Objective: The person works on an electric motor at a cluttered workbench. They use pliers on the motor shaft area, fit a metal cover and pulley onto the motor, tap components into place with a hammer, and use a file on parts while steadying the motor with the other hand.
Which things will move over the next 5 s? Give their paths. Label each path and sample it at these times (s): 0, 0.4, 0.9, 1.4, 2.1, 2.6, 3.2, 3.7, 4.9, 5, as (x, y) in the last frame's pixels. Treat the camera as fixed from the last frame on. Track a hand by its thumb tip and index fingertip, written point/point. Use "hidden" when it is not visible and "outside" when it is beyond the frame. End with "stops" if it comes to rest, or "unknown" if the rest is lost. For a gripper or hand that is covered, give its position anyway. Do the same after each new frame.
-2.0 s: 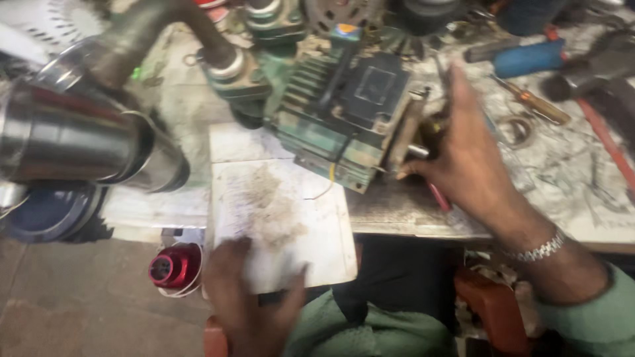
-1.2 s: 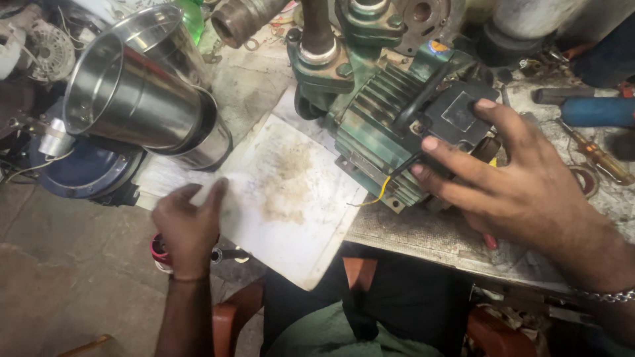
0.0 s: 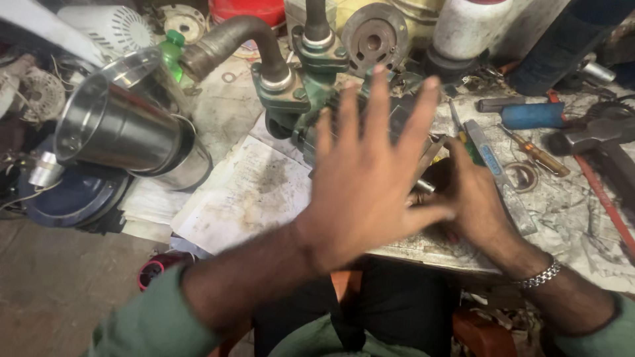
green electric pump motor: (332, 119) (342, 124) (336, 121) (338, 119) (339, 117) (337, 120) (337, 120) (322, 115) (316, 112) (315, 111)
round metal motor end cover: (431, 157) hidden hidden hidden hidden hidden hidden (396, 139) stops
left hand: (443, 211)/(420, 83) (424, 157)/(423, 120) (407, 163)/(421, 121) (414, 161)/(418, 121) (444, 154)/(465, 121) (407, 190)/(419, 159) (402, 196)/(417, 158) (397, 176)/(400, 160) (384, 180)/(389, 166) (383, 182)/(390, 166)
right hand: (425, 194)/(445, 135) (415, 196)/(440, 151) (453, 174)/(467, 153) (407, 204)/(410, 172) (402, 191)/(403, 163) (405, 178)/(401, 140) (404, 180)/(396, 143) (396, 185)/(385, 157) (435, 166)/(449, 143) (475, 188)/(494, 187)

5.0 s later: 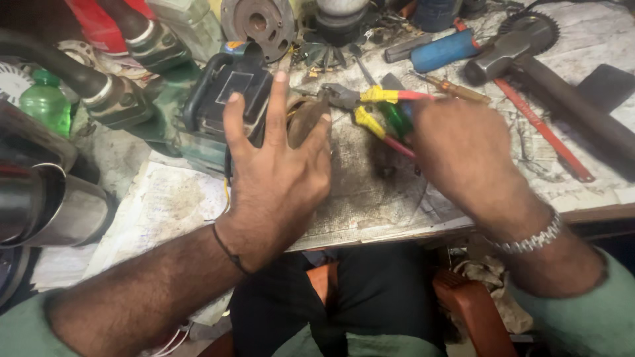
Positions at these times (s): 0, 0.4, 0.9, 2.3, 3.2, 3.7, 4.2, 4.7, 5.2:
green electric pump motor: (220, 113) (224, 110) (227, 112) (226, 110) (257, 152) (252, 133) (233, 122) (243, 119) (243, 119)
round metal motor end cover: (306, 117) (309, 118) (311, 117) (310, 117) (316, 146) (321, 143) (329, 133) (329, 148) (329, 162)
steel chisel with blue label: (395, 85) (427, 123) (518, 154) (367, 206) (320, 209) (327, 208) (328, 209) (360, 218) (345, 228)
left hand: (313, 166)/(316, 148) (313, 168)/(317, 146) (319, 164)/(315, 145) (328, 158)/(337, 128) (285, 180)/(333, 101) (299, 183)/(319, 115) (305, 185)/(338, 152) (302, 168)/(348, 156) (301, 170)/(344, 157)
right hand: (418, 142)/(435, 136) (439, 162)/(433, 117) (461, 203)/(490, 163) (327, 226)/(345, 190) (302, 236)/(322, 190) (310, 236)/(327, 191) (310, 237)/(330, 189) (342, 240)/(352, 209) (316, 259)/(336, 214)

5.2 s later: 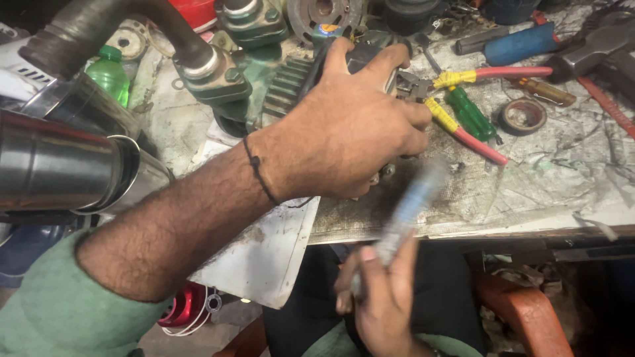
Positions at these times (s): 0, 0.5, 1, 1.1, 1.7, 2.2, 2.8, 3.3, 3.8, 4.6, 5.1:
green electric pump motor: (308, 104) (304, 100) (305, 98) (303, 100) (304, 101) (301, 96) (318, 123) (321, 126) (323, 126) (322, 132) (322, 132)
round metal motor end cover: (392, 154) (391, 169) (388, 166) (391, 165) (403, 149) (396, 142) (389, 142) (389, 145) (392, 145) (384, 150) (386, 121)
steel chisel with blue label: (402, 223) (409, 202) (512, 119) (513, 120) (518, 122) stops
left hand: (362, 160)/(409, 150) (353, 167)/(402, 151) (356, 170)/(401, 148) (359, 165)/(402, 148) (377, 162)/(440, 107) (381, 163)/(447, 69) (425, 73)/(382, 83) (413, 75)/(379, 78) (415, 81)/(384, 90) (441, 81)/(411, 56) (390, 220)/(379, 150)
right hand: (365, 253)/(384, 209) (397, 232)/(404, 189) (494, 158)/(534, 99) (441, 186)/(482, 81) (387, 195)/(407, 105) (381, 195)/(413, 80) (367, 202)/(415, 88) (367, 209)/(420, 91) (373, 213)/(418, 90) (367, 211)/(410, 86) (366, 195)/(410, 78)

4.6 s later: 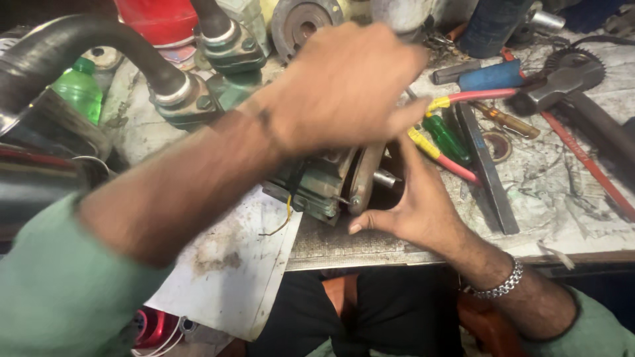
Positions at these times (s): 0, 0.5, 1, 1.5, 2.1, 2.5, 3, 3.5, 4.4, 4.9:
green electric pump motor: (303, 154) (303, 154) (282, 115) (284, 115) (287, 119) (291, 120) (292, 120) (292, 120) (296, 121) (303, 118)
round metal motor end cover: (364, 174) (366, 144) (365, 139) (363, 140) (364, 146) (363, 147) (360, 161) (360, 168) (364, 169) (369, 168)
steel chisel with blue label: (488, 167) (488, 167) (488, 167) (488, 167) (488, 167) (478, 151) (501, 218) (392, 272) (378, 293) (484, 144)
left hand: (418, 112)/(390, 85) (369, 244)/(358, 175) (355, 184)/(347, 181) (357, 183)/(347, 187) (356, 176)/(346, 187) (363, 174)/(348, 187) (365, 200)/(367, 150) (372, 199)/(364, 147) (366, 197)/(372, 141) (366, 176)/(384, 138)
right hand: (346, 235)/(389, 112) (346, 217)/(390, 104) (379, 180)/(379, 109) (381, 174)/(366, 146) (393, 160)/(388, 126) (468, 175)/(497, 157) (457, 238)/(458, 224) (368, 295)/(363, 261) (379, 317)/(385, 285) (473, 170)/(505, 136)

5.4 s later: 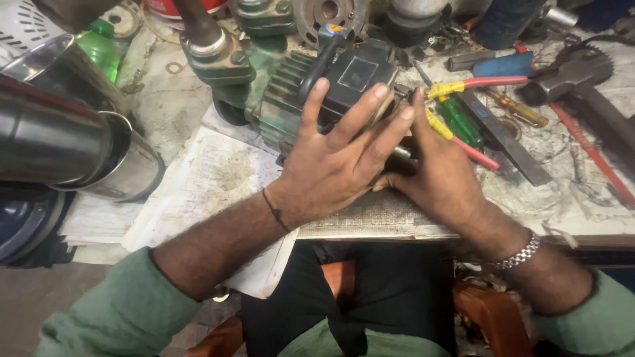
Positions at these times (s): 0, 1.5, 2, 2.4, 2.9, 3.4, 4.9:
round metal motor end cover: (389, 144) (390, 168) (391, 168) hidden hidden hidden (376, 128)
left hand: (397, 180)/(404, 117) (378, 160)/(399, 156) (376, 162)/(396, 153) (391, 165)/(387, 166) (371, 184)/(390, 164) (386, 173)/(385, 162) (376, 170)/(307, 55)
right hand: (382, 183)/(425, 90) (383, 181)/(412, 93) (381, 183)/(422, 89) (378, 185)/(419, 90) (387, 183)/(430, 83) (388, 176)/(424, 80) (382, 173)/(410, 75)

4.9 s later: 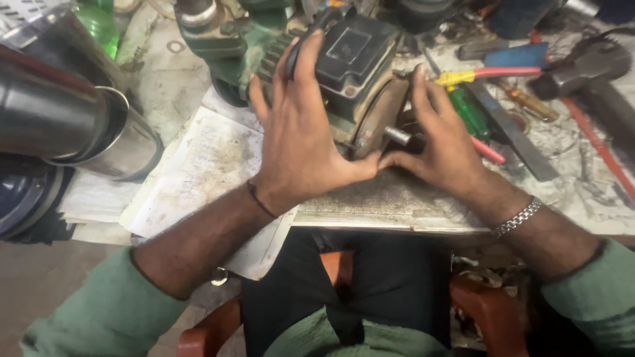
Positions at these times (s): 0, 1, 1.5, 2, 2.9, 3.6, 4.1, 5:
green electric pump motor: (322, 77) (315, 81) (305, 79) stops
round metal motor end cover: (380, 117) (371, 123) (363, 125) stops
steel chisel with blue label: (511, 129) (494, 124) (502, 175) (496, 205) (430, 116) (396, 195) (401, 194) (382, 189)
pliers with red and yellow handles: (449, 87) (449, 87) (431, 103) (414, 124) (421, 119) (431, 111) stops
green-handled screwdriver: (466, 109) (466, 109) (466, 109) (466, 109) (462, 91) (490, 82) stops
roll of brown tape: (516, 121) (516, 121) (516, 121) (516, 121) (516, 116) (544, 114) stops
small amber-handled screwdriver: (527, 101) (527, 101) (527, 101) (527, 101) (522, 99) (526, 83) stops
left hand: (378, 160)/(311, 37) (361, 162)/(306, 48) (352, 162)/(287, 46) (359, 157)/(299, 46) (360, 160)/(300, 50) (359, 160)/(293, 55) stops
right hand: (384, 164)/(418, 62) (488, 143)/(510, 129) (448, 171)/(449, 169) (469, 186)/(465, 170) (427, 144)/(461, 112) (355, 202)/(354, 177) (358, 199)/(349, 191) (346, 195)/(331, 193)

